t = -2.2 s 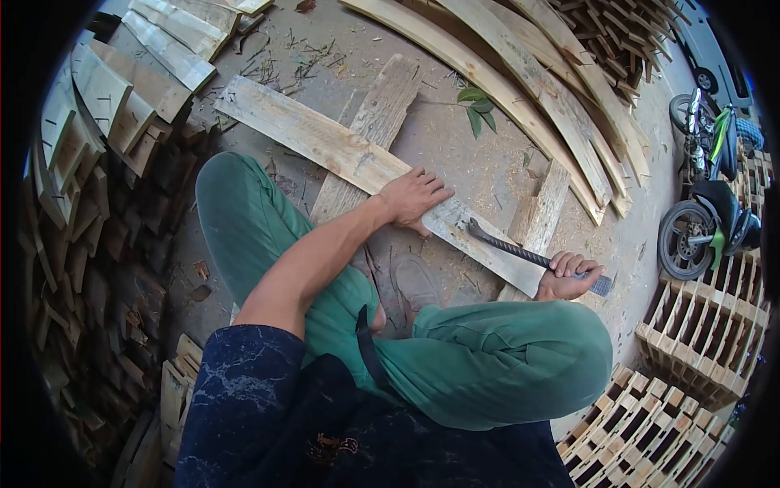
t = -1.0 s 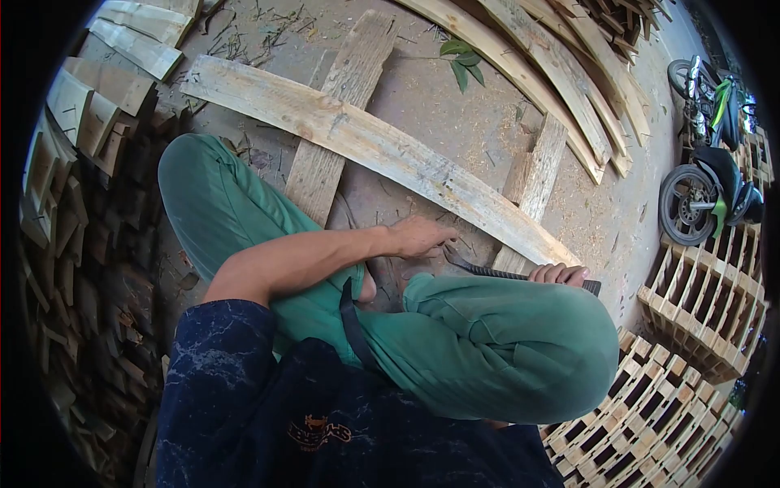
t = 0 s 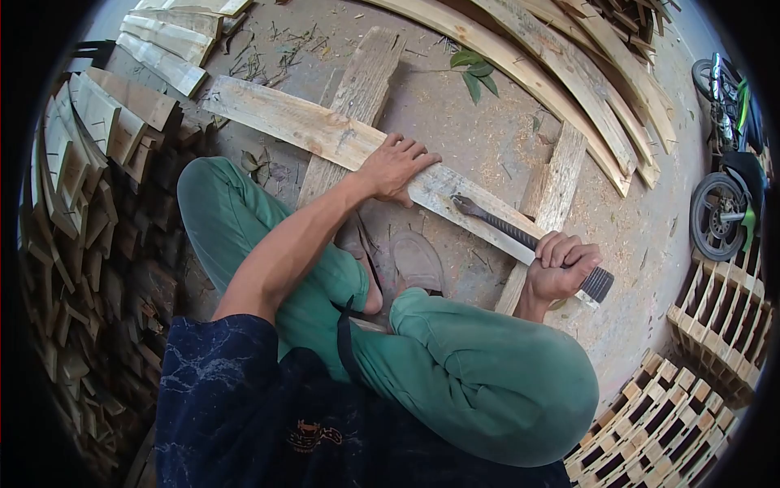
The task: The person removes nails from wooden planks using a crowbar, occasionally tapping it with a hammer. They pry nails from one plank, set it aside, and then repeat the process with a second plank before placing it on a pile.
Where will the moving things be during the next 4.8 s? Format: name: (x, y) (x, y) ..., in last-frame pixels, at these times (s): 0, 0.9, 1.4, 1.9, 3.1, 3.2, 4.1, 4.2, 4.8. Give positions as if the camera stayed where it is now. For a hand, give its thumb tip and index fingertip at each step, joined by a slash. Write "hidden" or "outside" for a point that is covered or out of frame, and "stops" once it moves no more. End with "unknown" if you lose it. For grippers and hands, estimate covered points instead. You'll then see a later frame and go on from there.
dark steel crowbar: (524, 238) (492, 277) (530, 293) (482, 245) (501, 275) (499, 274) (595, 298) (627, 293) (161, 228)
long pale wooden plank: (436, 187) (427, 190) (427, 190) (433, 186) (422, 186) (423, 182) (415, 185) (428, 200) (387, 187)
left hand: (406, 204)/(439, 158) (449, 254)/(470, 223) (434, 260)/(435, 252) (397, 192)/(422, 148) (421, 220)/(451, 184) (445, 248)/(464, 224) (438, 234)/(463, 188) (450, 249)/(477, 206) (243, 140)/(242, 139)
right hand: (602, 259)/(572, 261) (593, 284)/(566, 289) (592, 274)/(565, 283) (545, 203)/(522, 223) (604, 287)/(580, 292) (604, 298)/(581, 303) (698, 327)/(664, 331) (741, 350)/(702, 341) (97, 103)/(149, 122)

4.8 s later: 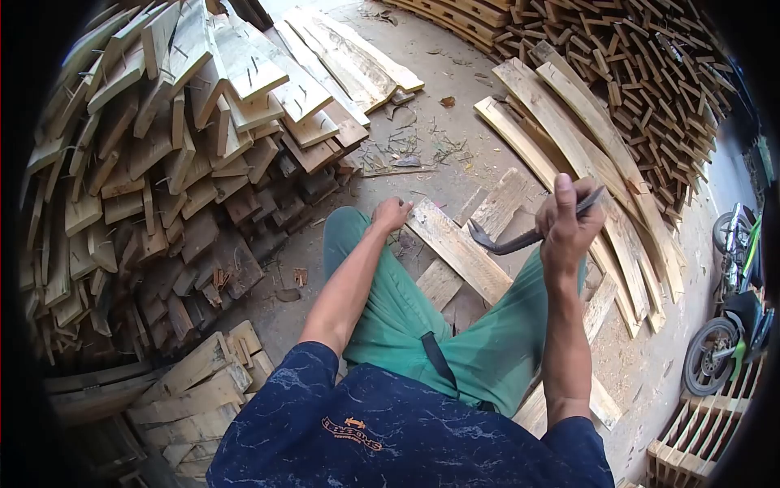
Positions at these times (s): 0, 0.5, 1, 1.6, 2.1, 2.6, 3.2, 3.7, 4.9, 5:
dark steel crowbar: (526, 239) (444, 219) (448, 221) (474, 224) (488, 244) (479, 250) (452, 218) (476, 228) (487, 258) (488, 253)
long pale wooden plank: (497, 285) (466, 259) (459, 251) (461, 254) (479, 270) (474, 266) (462, 262) (467, 263) (473, 274) (473, 274)
left hand: (408, 202)/(400, 200) (415, 208)/(410, 215) (415, 208)/(411, 216) (416, 209)/(412, 217) (415, 209)/(414, 205) (420, 244)/(418, 237) (413, 228)/(405, 214) (411, 228)/(401, 212) (414, 244)/(404, 238) (407, 253)/(398, 243)
right hand: (563, 177)/(567, 205) (453, 164)/(461, 185) (459, 166)/(469, 188) (532, 202)/(525, 212) (550, 225)/(538, 232) (536, 214)/(526, 228) (492, 175)/(482, 186) (532, 204)/(526, 213) (539, 225)/(530, 240) (533, 215)/(525, 230)

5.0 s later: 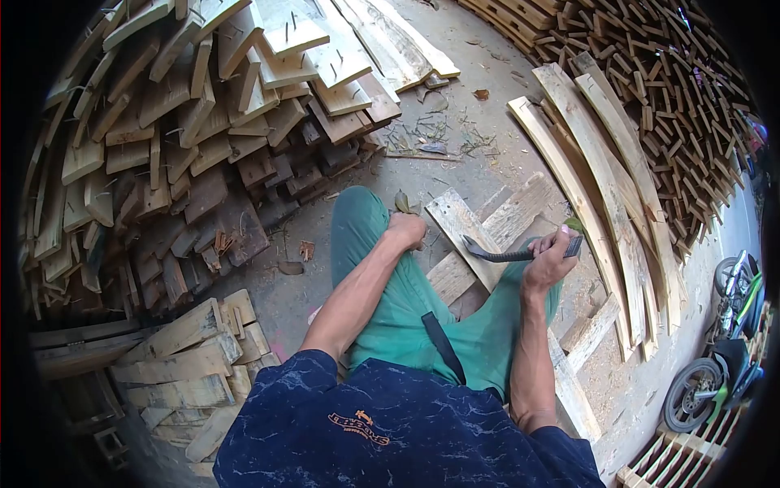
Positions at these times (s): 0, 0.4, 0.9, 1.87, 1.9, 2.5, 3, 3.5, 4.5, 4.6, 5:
dark steel crowbar: (514, 256) (471, 212) (483, 206) (481, 217) (477, 213) (500, 249) (598, 305) (565, 422) (551, 419) stops
long pale wooden plank: (496, 276) (479, 260) (490, 263) (492, 271) (490, 271) (496, 275) (496, 275) (554, 341) (596, 332) (609, 336) (641, 315)
left hand: (423, 242)/(415, 230) (424, 219)/(420, 208) (426, 216)/(425, 206) (425, 223)/(424, 209) (425, 218)/(425, 205) (435, 233)/(430, 232) (426, 237)/(420, 225) (440, 219)/(418, 217) (565, 161)/(536, 143) (591, 164)/(559, 140) (587, 146)/(565, 98)
right hand: (566, 226)/(555, 239) (507, 164)/(500, 182) (544, 190)/(534, 200) (540, 201)/(530, 212) (532, 193)/(523, 205) (563, 235)/(557, 245) (662, 333)/(649, 342) (590, 443)/(580, 443) (577, 386)/(566, 374) (588, 380)/(579, 361) (633, 363)/(627, 347)

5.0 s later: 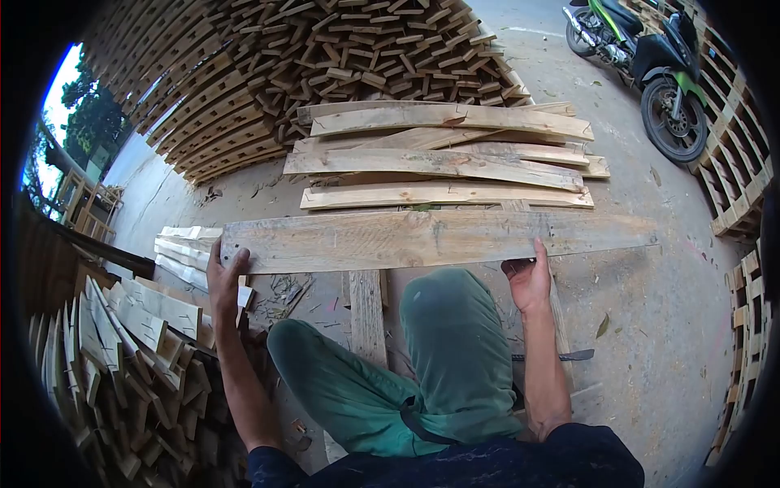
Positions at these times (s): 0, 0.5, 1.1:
long pale wooden plank: (439, 238) (398, 251) (440, 254)
left hand: (246, 251)/(230, 234) (241, 332)/(228, 315) (276, 324)/(276, 323)
right hand: (539, 238)/(522, 236) (496, 208)/(486, 225) outside/(368, 477)

